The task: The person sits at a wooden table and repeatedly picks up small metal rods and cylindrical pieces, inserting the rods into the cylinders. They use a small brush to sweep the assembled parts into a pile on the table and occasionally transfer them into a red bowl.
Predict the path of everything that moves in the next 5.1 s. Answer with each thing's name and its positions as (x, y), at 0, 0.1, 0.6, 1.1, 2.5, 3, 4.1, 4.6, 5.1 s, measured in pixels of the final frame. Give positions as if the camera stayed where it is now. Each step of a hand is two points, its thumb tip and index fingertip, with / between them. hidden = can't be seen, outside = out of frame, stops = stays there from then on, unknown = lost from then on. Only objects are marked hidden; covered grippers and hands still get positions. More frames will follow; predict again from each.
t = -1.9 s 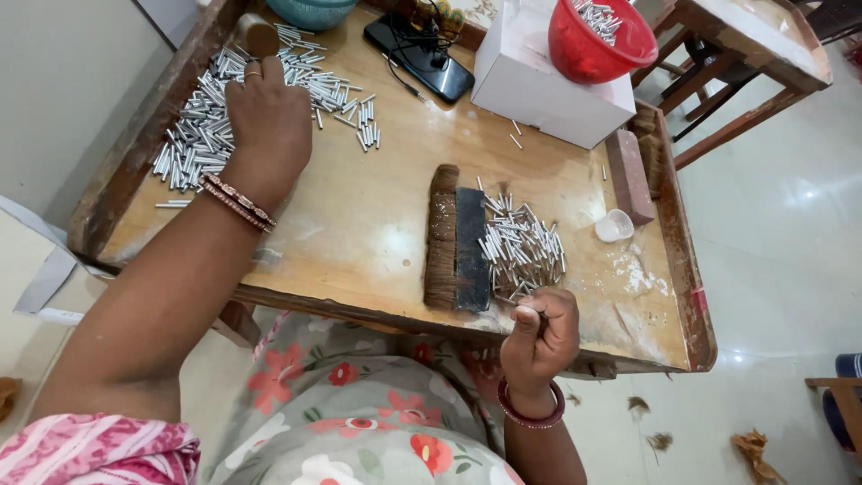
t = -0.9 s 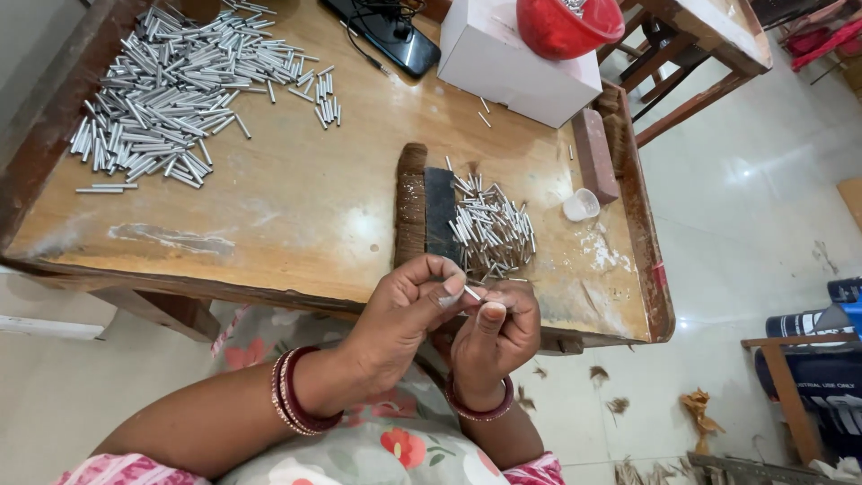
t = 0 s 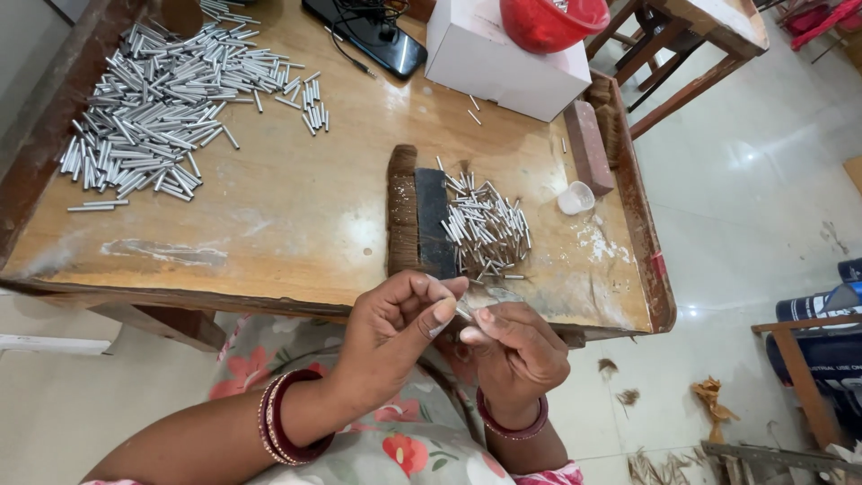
small tuft of brown bristles: hidden hidden hidden hidden hidden (442, 300) (468, 288) (465, 301) (464, 320)
left hand: (445, 307)/(447, 306) (446, 308)/(446, 309) (442, 317)/(450, 315) (407, 303)/(404, 212) (412, 303)/(404, 277) (437, 309)/(427, 316) (238, 125)/(240, 109) (436, 282)/(442, 282) (432, 294)/(437, 296)
right hand: (465, 322)/(484, 314) (461, 325)/(482, 314) (467, 318)/(470, 316) (449, 288)/(458, 271) (450, 305)/(457, 297) (439, 315)/(448, 304) (479, 291)/(484, 287) (477, 306)/(473, 300) (464, 314)/(475, 312)

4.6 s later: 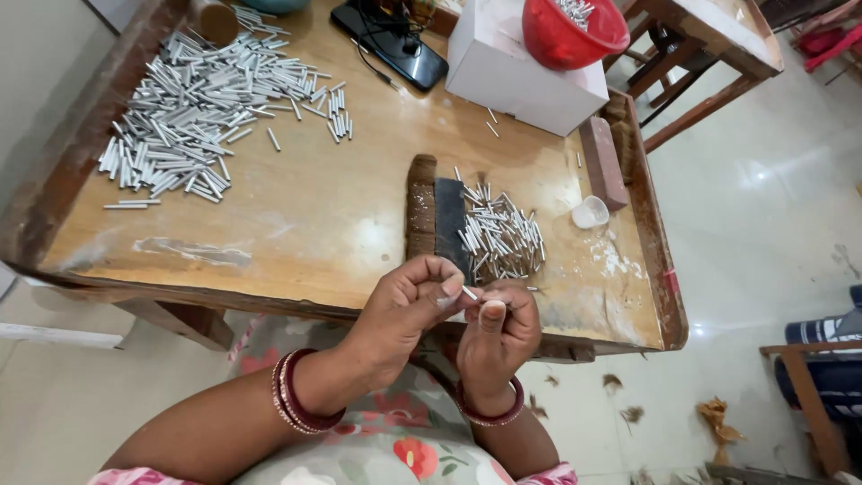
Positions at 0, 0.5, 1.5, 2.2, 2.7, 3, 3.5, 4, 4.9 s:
small silver metal tube: (469, 292) (469, 308) (464, 317) hidden hidden hidden hidden hidden hidden
small tuft of brown bristles: (482, 302) (482, 320) (474, 326) hidden hidden hidden hidden hidden hidden
small tuft of brown bristles: hidden hidden hidden hidden hidden hidden (436, 279) (456, 309) (477, 288)
left hand: (455, 282)/(460, 282) (450, 294)/(455, 296) (452, 311)/(455, 315) (418, 288)/(412, 201) (372, 254)/(340, 202) (395, 293)/(395, 258) (402, 295)/(399, 279) (446, 307)/(435, 314) (308, 127)/(313, 117)
right hand: (494, 306)/(490, 302) (482, 313)/(493, 312) (467, 316)/(478, 313) (463, 278)/(473, 260) (429, 295)/(439, 289) (417, 288)/(420, 285) (452, 285)/(456, 281) (456, 317)/(464, 301) (492, 291)/(496, 287)

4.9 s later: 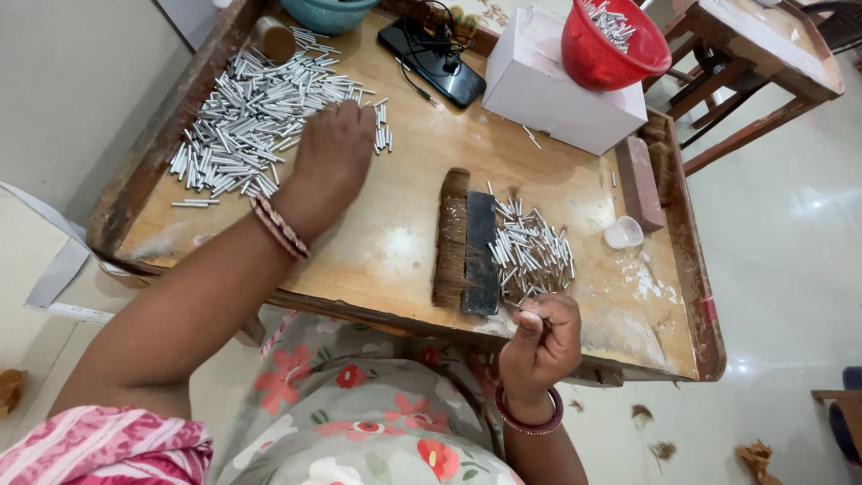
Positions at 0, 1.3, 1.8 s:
small tuft of brown bristles: (515, 307) (520, 336) hidden
left hand: (364, 144)/(369, 136) (493, 319)/(498, 314) (498, 331)/(501, 333)
right hand: (530, 311)/(533, 307) (514, 339)/(535, 331) (518, 333)/(525, 333)

